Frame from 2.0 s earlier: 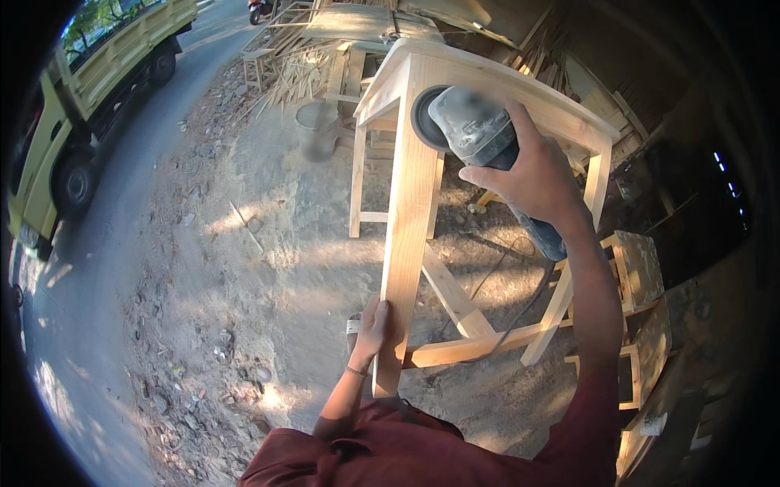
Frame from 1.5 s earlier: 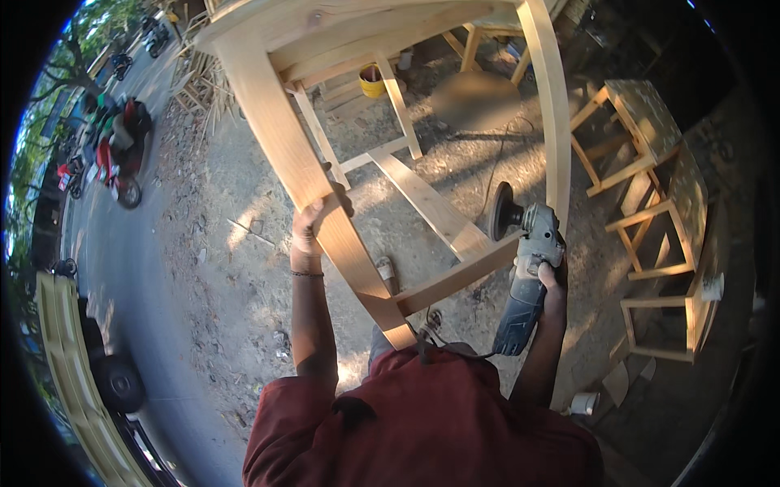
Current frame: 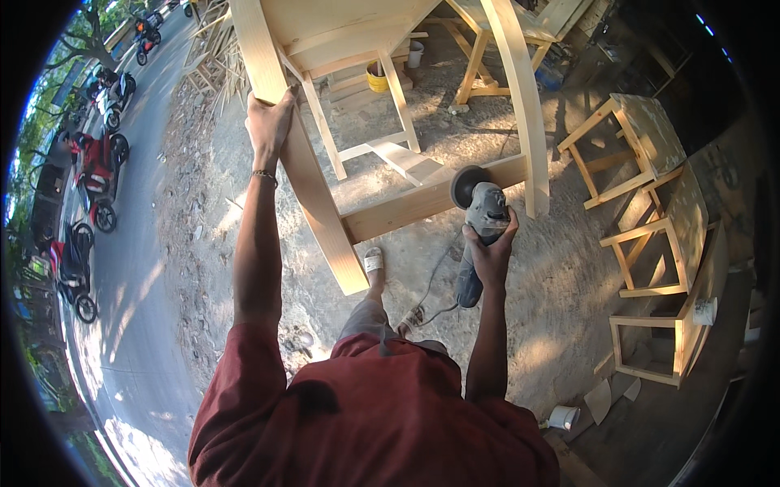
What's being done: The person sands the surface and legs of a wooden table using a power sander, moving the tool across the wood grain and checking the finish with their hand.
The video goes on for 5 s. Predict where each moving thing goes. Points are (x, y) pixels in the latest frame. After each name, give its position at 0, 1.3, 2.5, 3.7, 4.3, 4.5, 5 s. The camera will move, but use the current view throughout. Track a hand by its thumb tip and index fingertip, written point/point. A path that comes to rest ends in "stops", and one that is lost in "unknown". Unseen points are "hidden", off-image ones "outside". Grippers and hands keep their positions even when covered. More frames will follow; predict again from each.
gray and blue power sander: (483, 222) (388, 248) (523, 195) (522, 195) (420, 229) (480, 212) (471, 217)
light wooden table: (360, 61) (337, 64) (367, 54) (368, 53) (369, 51) (365, 52) (356, 57)
left hand: (293, 91)/(268, 94) (292, 73)/(281, 86) (292, 81)/(281, 90) stops
right hand: (462, 231)/(504, 209) (368, 269)/(409, 227) (508, 197)/(543, 178) (508, 197)/(542, 179) (411, 252)/(445, 206) (462, 224)/(498, 194) (453, 229)/(491, 198)

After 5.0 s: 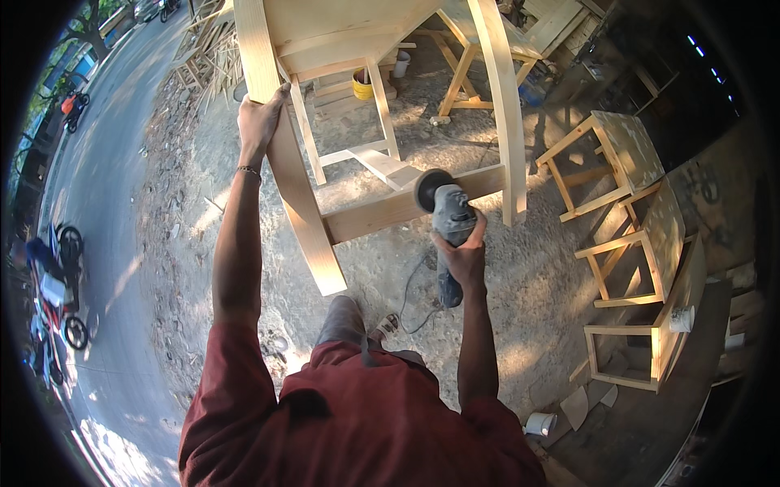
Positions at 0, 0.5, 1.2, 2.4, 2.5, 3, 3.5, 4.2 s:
gray and blue power sander: (452, 224) (384, 239) (408, 243) (484, 253) (505, 251) (512, 256) (397, 287) (452, 258)
light wooden table: (351, 63) (337, 65) (328, 58) (341, 64) (344, 65) (350, 71) (357, 69) (365, 54)
left hand: (288, 86)/(275, 97) (289, 85)/(279, 93) (294, 92)/(276, 101) (305, 144)/(288, 144) (305, 146)/(288, 146) (307, 154)/(290, 154) (302, 138)/(284, 140) (293, 113)/(276, 115)
right hand: (434, 235)/(472, 207) (364, 259)/(405, 222) (387, 258)/(435, 222) (465, 248)/(502, 219) (488, 241)/(521, 218) (499, 247)/(528, 227) (379, 310)/(421, 273) (435, 269)/(474, 245)

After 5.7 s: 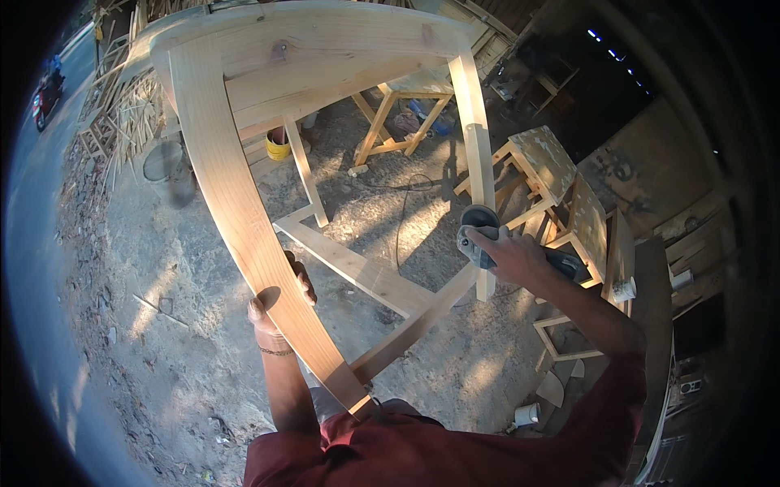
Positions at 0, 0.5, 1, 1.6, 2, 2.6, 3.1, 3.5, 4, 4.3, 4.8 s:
gray and blue power sander: (494, 245) (476, 178) (472, 172) (480, 114) (470, 98) (465, 110) (469, 112) (477, 199) (474, 167) (469, 132) (466, 203)
light wooden table: (299, 103) (259, 130) (271, 150) (289, 144) (283, 135) (284, 129) (296, 139) (266, 154) (257, 175) (256, 193) (257, 214)
left hand: (247, 300)/(286, 254) (251, 313)/(308, 272) (255, 312)/(306, 278) (278, 343)/(320, 305) (282, 339)/(324, 302) (277, 331)/(320, 298) (282, 325)/(321, 292) (246, 276)/(300, 245) (238, 250)/(286, 221) (232, 236)/(283, 218) (220, 185)/(268, 171)
right hand: (496, 268)/(475, 228) (484, 200)/(460, 159) (482, 196)/(466, 148) (496, 137)/(485, 94) (485, 118)/(482, 77) (480, 134)/(480, 95) (483, 141)/(481, 98) (486, 222)/(477, 181) (486, 194)/(477, 144) (483, 161)/(478, 112) (479, 225)/(468, 182)

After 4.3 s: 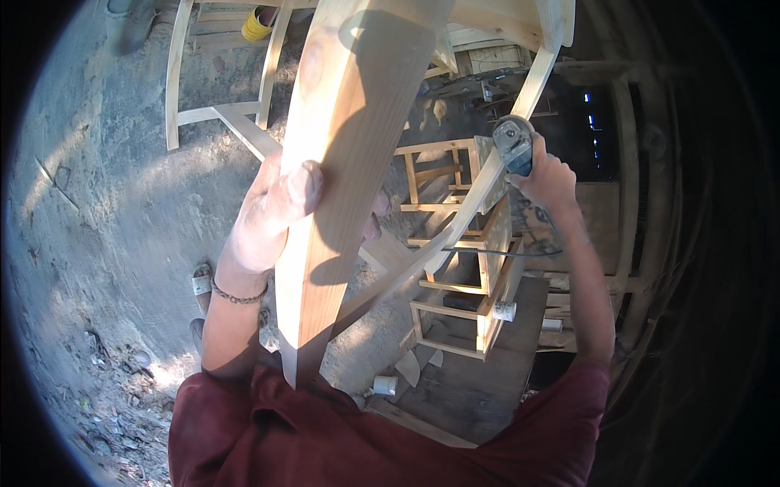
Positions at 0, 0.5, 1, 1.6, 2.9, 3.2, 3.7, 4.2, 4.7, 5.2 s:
gray and blue power sander: (517, 150) (468, 201) (467, 208) (479, 217) (454, 270) (448, 274) (452, 270) (451, 272) (459, 285) (470, 270)
light wooden table: (360, 103) (338, 138) (339, 144) (334, 137) (304, 133) (307, 129) (311, 129) (308, 127) (311, 133) (309, 135)
left hand: (290, 166)/(361, 159) (320, 53)/(390, 82) (327, 51)/(385, 65) (273, 27)/(361, 30) (247, 6)/(350, 18) (249, 7)/(353, 19) (254, 10)/(354, 20) (236, 10)/(344, 36) (234, 16)/(340, 35) (229, 25)/(338, 38)
right hand: (513, 181)/(535, 139) (470, 228)/(480, 185) (469, 236)/(480, 193) (481, 244)/(495, 200) (444, 264)/(444, 242) (439, 273)/(437, 253) (444, 266)/(443, 245) (441, 269)/(440, 248) (449, 295)/(454, 261) (462, 289)/(470, 249)

